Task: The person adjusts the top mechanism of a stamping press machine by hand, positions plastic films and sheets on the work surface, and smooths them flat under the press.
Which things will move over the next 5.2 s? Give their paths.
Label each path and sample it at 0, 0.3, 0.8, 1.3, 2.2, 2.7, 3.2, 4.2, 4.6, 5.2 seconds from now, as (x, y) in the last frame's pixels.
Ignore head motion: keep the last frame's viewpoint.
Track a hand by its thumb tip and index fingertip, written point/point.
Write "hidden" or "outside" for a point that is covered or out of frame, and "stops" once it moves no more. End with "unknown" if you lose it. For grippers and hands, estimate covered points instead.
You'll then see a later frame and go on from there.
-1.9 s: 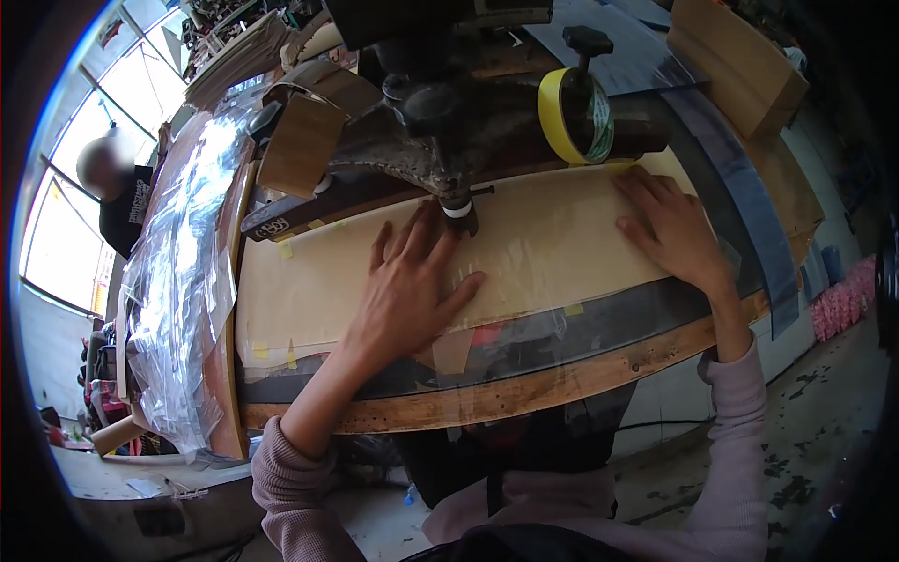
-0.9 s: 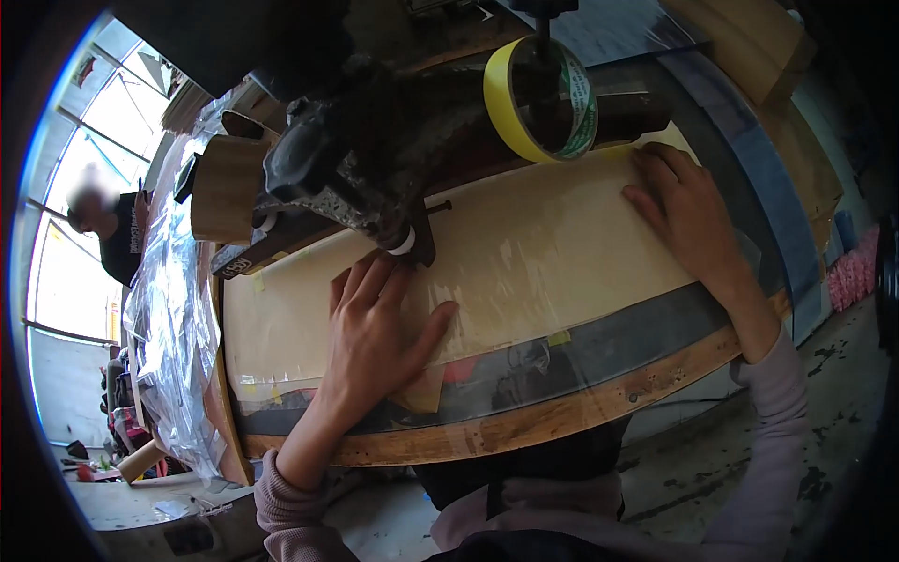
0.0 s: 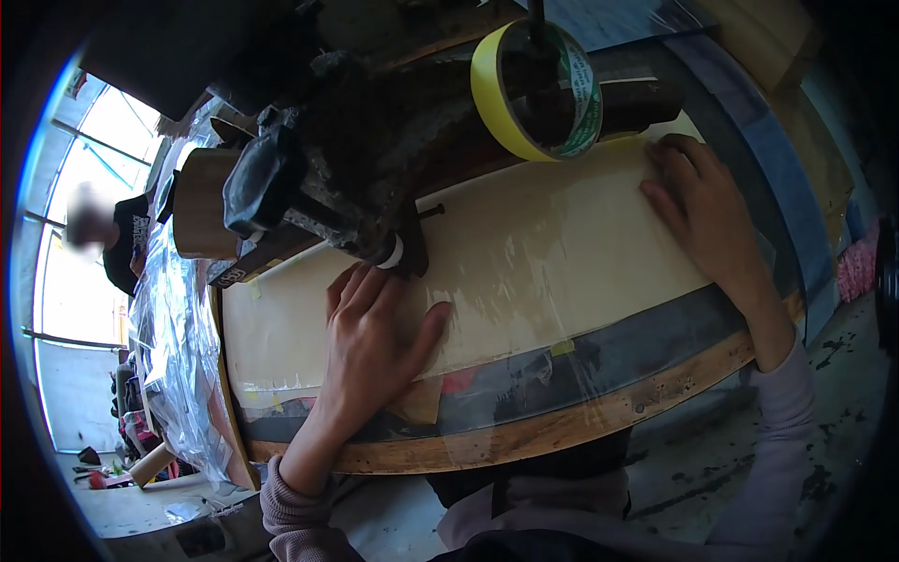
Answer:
clear plastic film sheet: (545, 292) (546, 295) (544, 296) (546, 297) (551, 296) (552, 298) (553, 297) (553, 297) (557, 309) (549, 298)
left hand: (439, 311)/(410, 282) (441, 311)/(410, 275) (435, 316)/(416, 262) (459, 338)/(439, 247) (476, 336)/(454, 252) (496, 355)/(457, 255) (499, 356)/(458, 253) (499, 352)/(457, 249) (499, 351)/(457, 248) (493, 355)/(456, 256)
right hand: (650, 185)/(658, 150) (648, 184)/(655, 149) (654, 185)/(659, 151) (677, 181)/(677, 149) (691, 173)/(689, 142) stops

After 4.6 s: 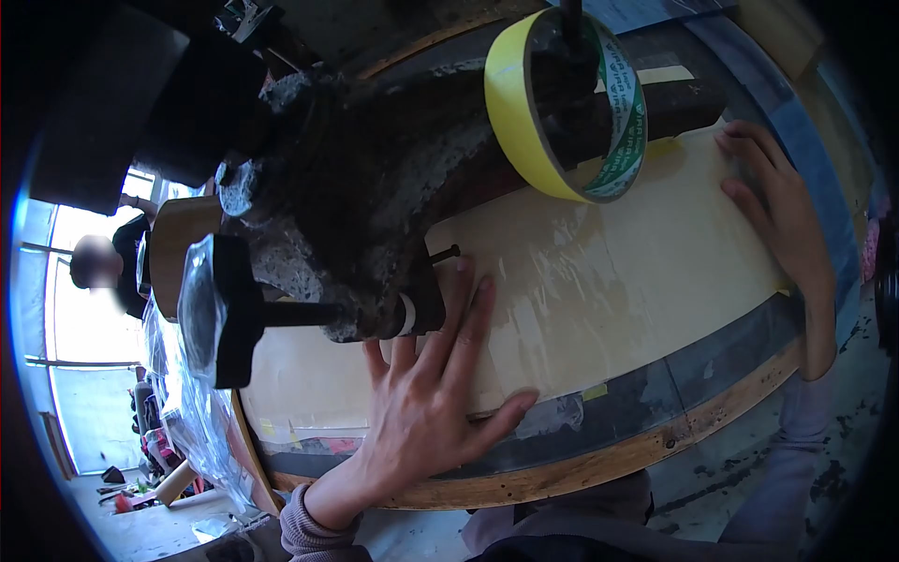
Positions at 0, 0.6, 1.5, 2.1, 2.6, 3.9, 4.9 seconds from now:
clear plastic film sheet: (582, 326) (575, 326) (560, 333) (537, 328) stops
left hand: (524, 393)/(474, 285) (518, 398)/(473, 292) (506, 505)/(516, 500) outside/(538, 554) (534, 558)/(533, 553) outside outside/(571, 559)

